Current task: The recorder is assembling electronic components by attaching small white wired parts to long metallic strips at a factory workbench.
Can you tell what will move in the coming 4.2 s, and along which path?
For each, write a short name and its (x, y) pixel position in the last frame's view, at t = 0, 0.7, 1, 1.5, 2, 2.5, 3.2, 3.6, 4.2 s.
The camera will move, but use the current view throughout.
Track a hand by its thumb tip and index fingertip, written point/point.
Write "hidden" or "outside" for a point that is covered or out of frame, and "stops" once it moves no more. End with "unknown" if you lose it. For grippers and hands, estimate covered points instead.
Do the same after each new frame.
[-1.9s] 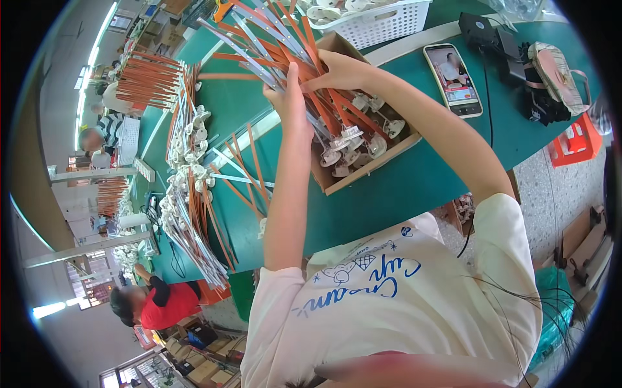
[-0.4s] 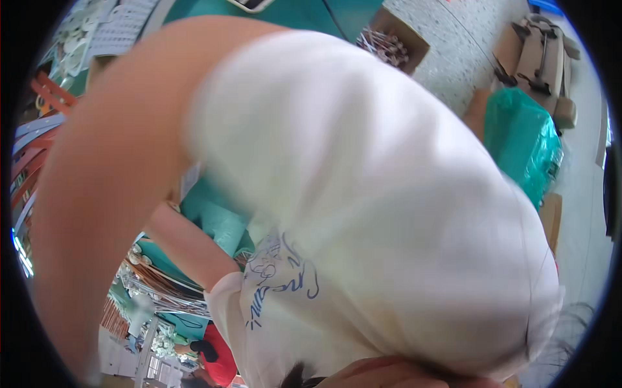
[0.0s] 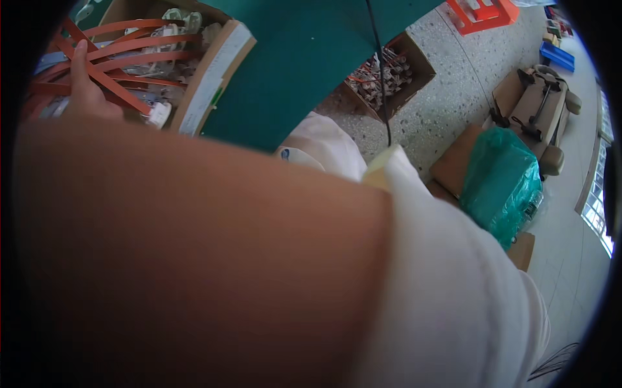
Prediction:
bundle of LED strips with white bases: (83, 73) (85, 119) (93, 109) (119, 73) (102, 89) (50, 200) (68, 180) (68, 235) (122, 275)
open cardboard box: (170, 73) (170, 73) (170, 73) (170, 73) (170, 73) (145, 78) (157, 68) stops
left hand: (82, 55)/(82, 57) (79, 90)/(83, 80) (99, 72)/(87, 74) (121, 45)/(120, 48) (100, 56)/(97, 64) (31, 219)/(32, 178) (55, 229)/(49, 206) (40, 260)/(48, 248) (102, 257)/(109, 260)
right hand: (102, 241)/(82, 221) (71, 111)/(68, 70) (95, 114)/(94, 86) (141, 70)/(138, 49) (129, 65)/(118, 40) (144, 14)/(133, 3) (147, 233)/(127, 236) (162, 178)/(150, 176) (206, 211)/(188, 210)

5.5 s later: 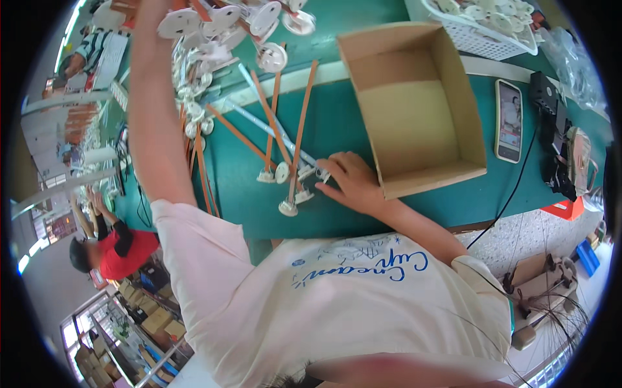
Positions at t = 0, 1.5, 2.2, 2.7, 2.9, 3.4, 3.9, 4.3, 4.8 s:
bundle of LED strips with white bases: (219, 15) hidden hidden (247, 56) stops
open cardboard box: (413, 107) (413, 107) (413, 107) (413, 107) (413, 107) (413, 107) (413, 107) (412, 121) (380, 109)
LED strip with white base: (301, 134) (288, 156) (286, 201) (417, 79) stops
LED strip with white base: (277, 124) (296, 175) (445, 98) (418, 90) (414, 91) (440, 84) stops
LED strip with white base: (275, 131) (275, 131) (275, 131) (275, 131) (275, 131) (216, 219) (361, 115) (386, 86) (386, 86)
LED strip with white base: (264, 131) (264, 131) (264, 131) (264, 131) (264, 131) (271, 131) (494, 112) (359, 78) (359, 78)
LED strip with white base: (272, 121) (272, 121) (272, 121) (272, 121) (272, 121) (272, 121) (272, 121) (272, 121) (249, 123)
LED strip with white base: (243, 138) (243, 138) (243, 138) (243, 138) (243, 138) (243, 138) (243, 138) (243, 138) (219, 157)
left hand: outside (281, 225)/(270, 217) (315, 239)/(288, 216) (359, 185)/(350, 168) (294, 209)/(279, 196) (207, 290)/(214, 280) (397, 233)/(386, 215) (307, 201)/(291, 184) (264, 193)/(254, 184)
right hand: (312, 198)/(309, 178) (335, 225)/(331, 205) (444, 157)/(456, 152) (424, 158)/(435, 148) (426, 160)/(428, 138) (314, 200)/(295, 192) (472, 207)/(474, 199) (474, 135)/(474, 116) (430, 146)/(433, 126)

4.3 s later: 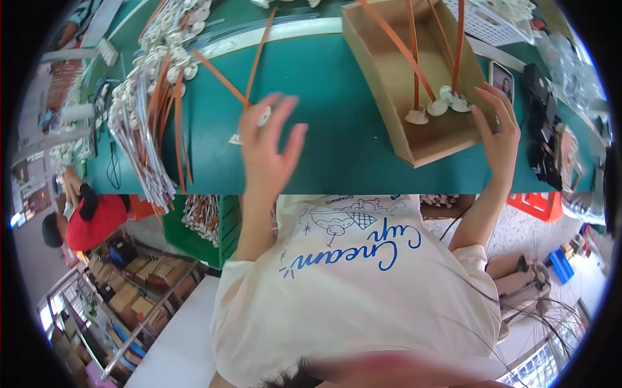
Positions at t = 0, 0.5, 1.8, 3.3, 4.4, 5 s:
open cardboard box: (418, 80) (390, 60) (397, 69) stops
LED strip with white base: (257, 68) (250, 69) (359, 30) stops
LED strip with white base: (224, 80) (216, 88) (317, 97) (327, 78) (348, 110) (343, 100)
left hand: (302, 133)/(292, 106) (255, 128)/(247, 115) (314, 165)/(322, 140) (309, 139)/(299, 120) (311, 142)/(298, 114) (305, 145)/(290, 113)
right hand: (473, 106)/(475, 88) (433, 101)/(438, 83) (335, 192)/(342, 188) (310, 110)/(309, 103) (322, 122)/(322, 114) (321, 123)/(320, 114)

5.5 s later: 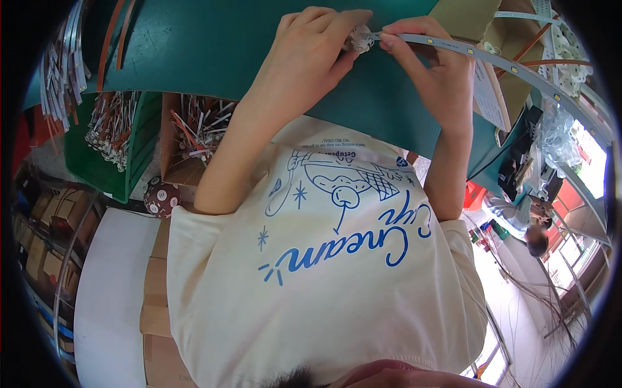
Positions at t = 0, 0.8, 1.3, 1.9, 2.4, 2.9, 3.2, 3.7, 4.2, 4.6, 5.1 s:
open cardboard box: (491, 58) (491, 58) (491, 58) (491, 58) (491, 58) (505, 36) (500, 57) (506, 81) stops
LED strip with white base: (481, 54) (494, 45) (479, 12) (455, 21) (535, 10) (565, 76) (560, 91) (545, 122) (550, 122) (556, 132) (561, 141)
right hand: (390, 41)/(392, 30) (387, 30)/(391, 24) (394, 17)/(398, 11) (380, 20)/(388, 20) (394, 4)/outside (466, 52)/(476, 53) (480, 83)/(487, 80) (495, 94)/(498, 92) (495, 94)/(498, 91) (503, 99)/(507, 95) (395, 22)/outside

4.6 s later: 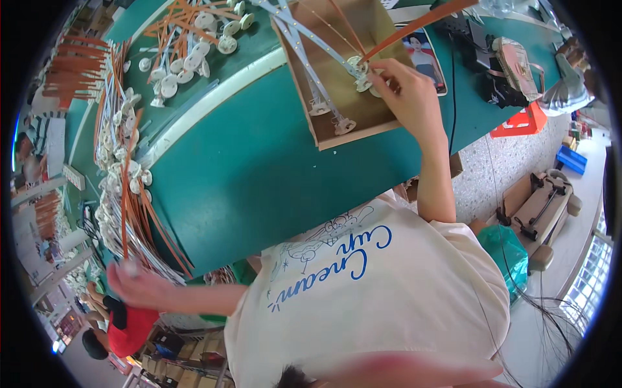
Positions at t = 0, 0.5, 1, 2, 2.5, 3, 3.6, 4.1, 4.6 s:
LED strip with white base: (413, 27) (382, 41) stops
LED strip with white base: (125, 199) (217, 152) (238, 136) outside stops
LED strip with white base: hidden hidden hidden (199, 21) (118, 69) (184, 33) (299, 9) hidden hidden
LED strip with white base: hidden hidden hidden hidden hidden hidden (152, 69) outside (275, 36)
LED strip with white base: hidden hidden hidden hidden hidden hidden hidden (169, 47) (169, 132)
left hand: (117, 265)/(111, 259) (269, 211)/(254, 219) (264, 195)/(248, 195) (250, 193)/(241, 189) (175, 181)/(149, 176) (154, 129)/(137, 119) (181, 113)/(171, 101) (201, 65)/(192, 54) (238, 195)/(236, 187)
right hand: (369, 81)/(369, 71) (238, 193)/(237, 161) (241, 178)/(238, 161) (213, 16)/(216, 8) (153, 8)/(148, 7) unknown

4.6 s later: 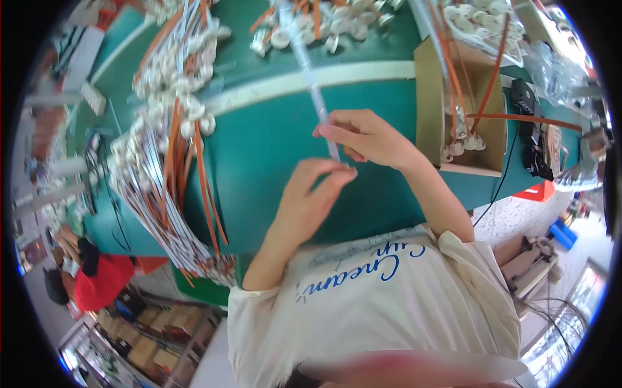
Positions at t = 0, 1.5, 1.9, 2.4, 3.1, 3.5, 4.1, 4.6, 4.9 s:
LED strip with white base: (311, 82) (387, 121) (432, 122) (424, 96) (424, 96) (424, 96) hidden hidden hidden
LED strip with white base: hidden hidden hidden hidden (296, 22) (362, 100) (370, 125) (412, 109) (408, 95)
left hand: (335, 180)/(348, 172) (352, 153)/(343, 132) (344, 156)/(333, 130) (331, 153)/(321, 129) (303, 147)/(291, 126) (327, 132)/(321, 103) (340, 150)/(331, 130) (343, 151)/(327, 135) (344, 149)/(327, 134)
right hand: (327, 132)/(326, 134) (356, 137)/(355, 133) (418, 111)/(421, 95) (395, 40)/(399, 13) unknown

